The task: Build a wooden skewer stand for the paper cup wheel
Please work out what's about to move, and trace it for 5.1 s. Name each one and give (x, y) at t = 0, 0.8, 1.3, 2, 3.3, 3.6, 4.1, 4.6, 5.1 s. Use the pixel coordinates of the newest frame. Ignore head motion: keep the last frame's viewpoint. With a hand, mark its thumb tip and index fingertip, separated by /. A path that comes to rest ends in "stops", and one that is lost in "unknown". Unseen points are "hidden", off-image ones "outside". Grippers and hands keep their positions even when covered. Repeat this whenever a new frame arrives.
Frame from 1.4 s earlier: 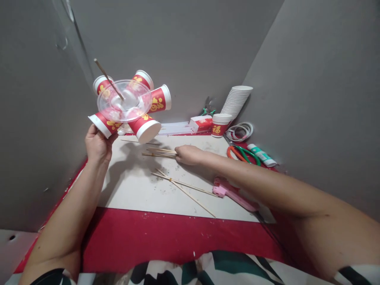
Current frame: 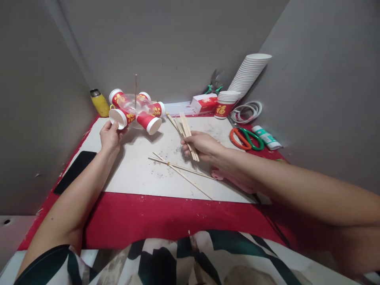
red paper cup wheel: (135, 111) (149, 110) stops
pale wooden stick: (183, 176) (184, 177) (189, 169) (205, 162) (208, 160) (215, 158) (220, 153) (215, 158) (273, 126)
darker wooden stick: (180, 168) (184, 173) (191, 166) (205, 160) (207, 158) (213, 156) (219, 150) (214, 155) (274, 124)
yellow rubber band: (169, 164) (168, 164) (183, 145) (184, 135) (191, 154) (195, 152) (190, 143) hidden hidden
left hand: (120, 122)/(118, 120) (103, 115)/(94, 106) (189, 148)/(182, 150) (182, 123)/(173, 127) (198, 153)/(193, 154) (200, 152)/(195, 154) (192, 138)/(189, 141) (191, 152)/(185, 153) (182, 139)/(177, 140)
right hand: (184, 141)/(182, 136) (177, 168)/(177, 170) (182, 158)/(184, 157) (200, 157)/(190, 164) (216, 165)/(209, 172) (229, 162)/(220, 173) (230, 156)/(223, 166) (223, 161)/(219, 168) (283, 129)/(266, 140)

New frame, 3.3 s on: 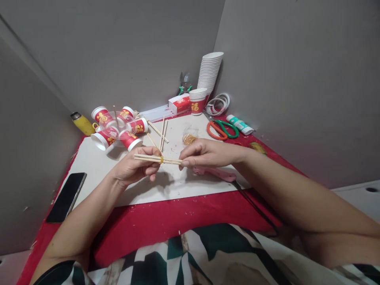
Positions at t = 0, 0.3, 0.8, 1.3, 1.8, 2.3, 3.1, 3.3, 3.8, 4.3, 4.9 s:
pale wooden stick: (177, 163) (179, 161) (185, 154) (186, 158) (223, 122) (226, 122) (216, 115) (223, 119) (249, 101) (236, 102) (212, 127)
darker wooden stick: (177, 161) (179, 158) (185, 152) (186, 156) (224, 120) (227, 120) (217, 114) (224, 117) (240, 103) (228, 108) (212, 117)
pair of wooden sticks: (157, 131) (157, 131) (157, 131) (157, 131) (157, 131) (157, 131) (153, 117) (152, 114) (206, 120) (208, 140) (203, 152)
yellow rubber band: (161, 160) (162, 159) (156, 151) hidden hidden hidden (169, 138) stops
left hand: (161, 160)/(160, 160) (158, 160)/(159, 161) (152, 148)/(154, 150) (162, 159)/(158, 160) (156, 146)/(153, 148) (176, 134)/(180, 134) (159, 120)/(154, 117) (155, 112)/(150, 103) (209, 117)/(204, 116) (217, 135)/(207, 135) (218, 144)/(213, 139)
right hand: (182, 166)/(182, 173) (188, 163)/(189, 172) (192, 156)/(192, 165) (190, 161)/(193, 167) (227, 125)/(221, 135) (227, 120)/(220, 129) (217, 122)/(212, 127) (218, 121)/(213, 126) (226, 114)/(213, 115) (217, 118)/(219, 124) (218, 128)/(215, 130)

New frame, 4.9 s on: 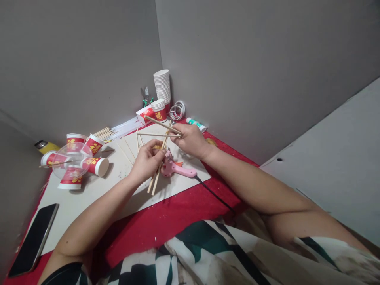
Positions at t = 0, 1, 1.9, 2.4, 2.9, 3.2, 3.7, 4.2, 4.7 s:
pale wooden stick: (170, 135) (148, 135) (140, 175) (131, 182) (134, 191) (131, 189) (117, 198) (118, 200) (115, 203)
darker wooden stick: (168, 127) (145, 130) (142, 174) (133, 181) (135, 190) (139, 186) (133, 181) (145, 195) (139, 206)
pair of wooden sticks: (160, 160) (105, 187) (71, 204) (79, 202) (70, 203) (72, 200) (67, 204) (70, 202) (64, 206)
left hand: (169, 151)/(166, 148) (123, 174)/(120, 174) (120, 171)/(124, 175) (120, 173)/(121, 173) (124, 174)/(124, 179) (119, 172)/(120, 176) (121, 177)/(128, 172) (123, 173)/(134, 176) (123, 176)/(122, 196)
right hand: (171, 136)/(171, 138) (153, 140)/(152, 141) (133, 170)/(130, 177) (125, 178)/(123, 184) (127, 183)/(124, 190) (127, 180)/(128, 181) (130, 183)/(127, 180) (129, 184)/(126, 188) (119, 189)/(127, 195)

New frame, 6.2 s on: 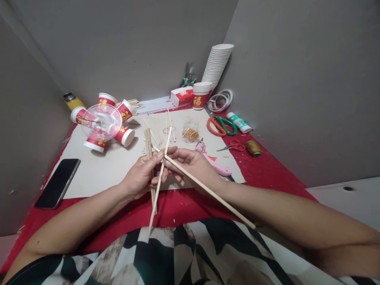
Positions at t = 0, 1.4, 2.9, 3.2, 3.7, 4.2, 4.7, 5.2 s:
pale wooden stick: (160, 177) (154, 180) (196, 148) (223, 131) (225, 120) (197, 146) (201, 154) (193, 149)
darker wooden stick: (199, 183) (185, 146) (190, 150) (237, 113) (245, 99) (202, 125) (206, 133) (189, 168)
pair of wooden sticks: (151, 169) (149, 167) (161, 168) (164, 167) (161, 169) (154, 161) (142, 160) (152, 148)
left hand: (165, 152)/(177, 151) (172, 158)/(168, 171) (173, 160)/(175, 165) (174, 162)/(175, 165) (173, 161)/(174, 167) (170, 158)/(160, 165) (154, 153)/(153, 148) (162, 152)/(164, 149)
right hand: (164, 164)/(163, 163) (165, 151)/(169, 156) (174, 139)/(181, 146) (210, 110)/(206, 119) (206, 105)/(210, 111) (174, 136)/(181, 141) (192, 126)/(185, 134) (180, 142)/(174, 146)

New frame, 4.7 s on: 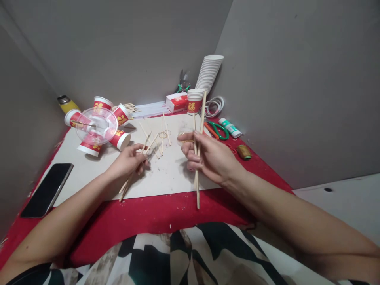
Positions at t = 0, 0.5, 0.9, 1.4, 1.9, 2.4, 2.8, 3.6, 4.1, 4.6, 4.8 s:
pale wooden stick: (196, 158) (189, 153) (182, 161) (153, 160) (173, 158) (176, 164) (180, 173) (187, 183) (189, 181) (187, 186) (186, 187)
darker wooden stick: (201, 139) (185, 172) (175, 169) (192, 124) (210, 120) (206, 123) (208, 123) (200, 128) (204, 124) (198, 129) (196, 132)
pair of wooden sticks: (138, 165) (147, 154) stops
left hand: (150, 157)/(149, 152) (158, 157)/(160, 154) (172, 142)/(171, 152) (170, 134)/(170, 133) (178, 146)/(180, 152) (183, 157)/(176, 166) (184, 156)/(177, 167) (186, 170)/(189, 176) (190, 168)/(191, 178) (192, 169)/(189, 177) (187, 172)/(187, 178)
right hand: (187, 132)/(181, 139) (176, 147)/(170, 151) (164, 154)/(161, 165) (192, 125)/(178, 132) (195, 123)/(191, 132) (192, 131)/(188, 139) (192, 131)/(190, 140) (186, 145)/(189, 155) (191, 140)/(189, 150) (186, 145)/(191, 158) (184, 148)/(190, 158)

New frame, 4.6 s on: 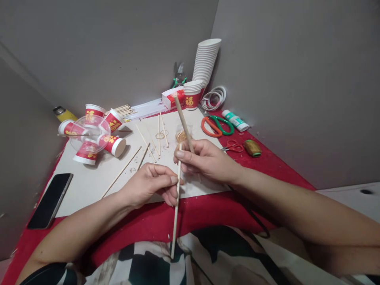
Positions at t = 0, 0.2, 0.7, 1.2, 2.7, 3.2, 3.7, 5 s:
pale wooden stick: (177, 199) (176, 202) (177, 200) (179, 194) (180, 186) (178, 185) (182, 193) (180, 191)
darker wooden stick: (187, 135) (184, 138) (185, 134) (185, 133) (193, 126) (193, 126) (192, 133) (190, 138)
left hand: (182, 180)/(181, 188) (178, 183)/(179, 189) (179, 172)/(177, 184) (184, 182)/(179, 185) (187, 180)/(178, 174) (183, 175)/(178, 171) (183, 176)/(179, 178) (180, 177)/(174, 184)
right hand: (173, 155)/(182, 166) (171, 158)/(181, 167) (174, 151)/(177, 159) (175, 154)/(177, 161) (178, 143)/(184, 150) (177, 144)/(184, 152) (175, 147)/(182, 158) (172, 150)/(178, 160)

